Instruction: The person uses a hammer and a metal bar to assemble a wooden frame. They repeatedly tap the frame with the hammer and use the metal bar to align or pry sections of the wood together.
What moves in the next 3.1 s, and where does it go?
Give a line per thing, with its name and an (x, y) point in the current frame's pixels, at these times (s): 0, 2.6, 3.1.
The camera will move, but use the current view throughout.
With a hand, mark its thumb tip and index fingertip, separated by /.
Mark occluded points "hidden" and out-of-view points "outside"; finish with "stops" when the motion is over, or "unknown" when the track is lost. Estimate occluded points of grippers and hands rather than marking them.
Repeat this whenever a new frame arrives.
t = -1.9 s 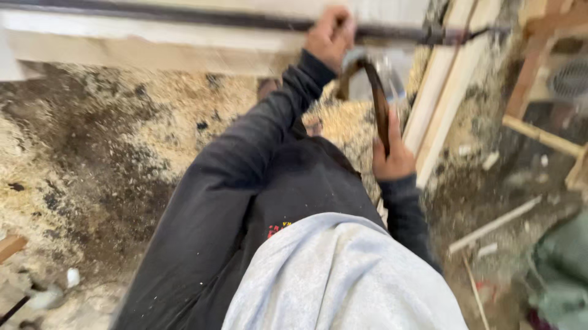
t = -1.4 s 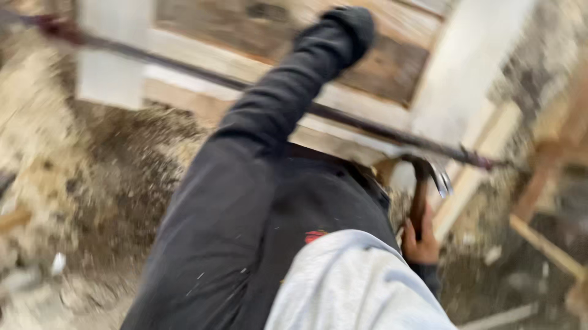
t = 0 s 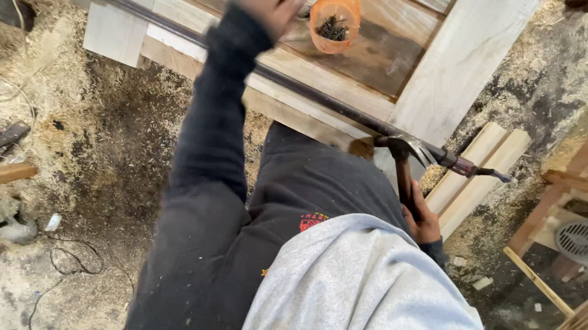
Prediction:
claw hammer with wooden handle: (403, 174) (167, 30) (165, 32)
right hand: (404, 207)/(417, 181) (200, 47)/(169, 21) (192, 42)/(167, 21)

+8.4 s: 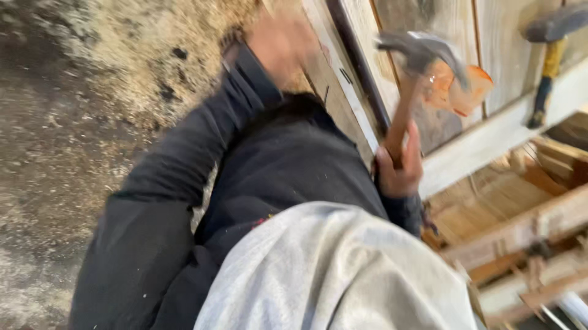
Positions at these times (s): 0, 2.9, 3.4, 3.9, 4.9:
claw hammer with wooden handle: (409, 96) outside (393, 19) (349, 74) (377, 83)
right hand: (382, 147)/(413, 118) (331, 57)/(366, 28) (330, 54)/(366, 15) (338, 121)/(359, 87) (372, 131)/(388, 99)

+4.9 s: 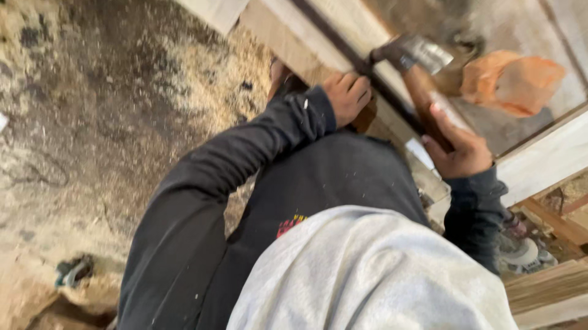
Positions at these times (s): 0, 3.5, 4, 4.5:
claw hammer with wooden handle: (421, 90) outside outside (381, 43)
right hand: (425, 141)/(436, 105) (406, 8)/outside (379, 30)/outside (384, 104)/(404, 58)

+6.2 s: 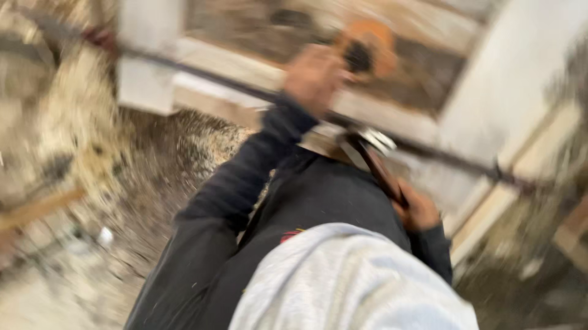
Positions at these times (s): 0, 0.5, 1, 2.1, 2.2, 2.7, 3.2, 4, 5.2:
claw hammer with wooden handle: (379, 170) (380, 140) (353, 119) (327, 107) (319, 105) (282, 110) (356, 169) (569, 243) outside
left hand: (342, 76)/(345, 68) (257, 65)/(256, 63) (237, 68)/(235, 65) (240, 76)/(238, 74) (241, 80)/(241, 79) (209, 74)/(216, 62) (227, 74)/(227, 66) (403, 120)/(398, 106) (527, 32)/(485, 38)
right hand: (390, 203)/(395, 180) (411, 181)/(407, 158) (384, 161)/(398, 153) (346, 149)/(360, 134) (337, 146)/(349, 132) (305, 158)/(317, 137) (358, 210)/(372, 196) (525, 273)/(531, 259) outside

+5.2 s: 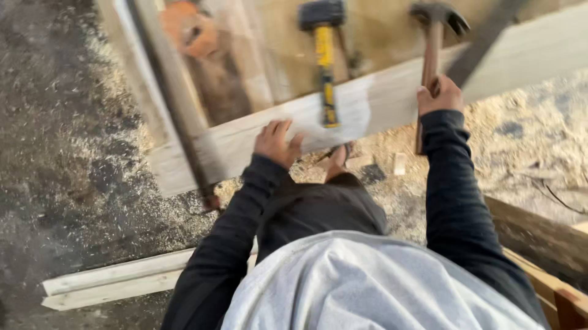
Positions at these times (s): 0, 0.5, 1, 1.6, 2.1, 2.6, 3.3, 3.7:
claw hammer with wooden handle: (432, 55) (456, 44) (475, 60) stops
small sledgehammer with yellow and black handle: (324, 50) (347, 35) (431, 65) stops
long metal pipe clamp with red jaws: (158, 78) (158, 78) (158, 78) (193, 145) (173, 122) (187, 126) (181, 159) (182, 147)
left hand: (299, 137)/(286, 121) (361, 99)/(338, 67) (302, 157)/(298, 148) (241, 199)/(241, 192) (258, 225)/(246, 203) (244, 232)/(251, 213) (270, 200)/(278, 194) (242, 227)/(248, 220)
right hand: (418, 85)/(433, 79) (439, 96)/(460, 79) (383, 148)/(377, 143) (233, 226)/(230, 213) (231, 227)/(216, 216) (231, 225)/(236, 209) (225, 236)/(228, 233) (244, 208)/(242, 197)

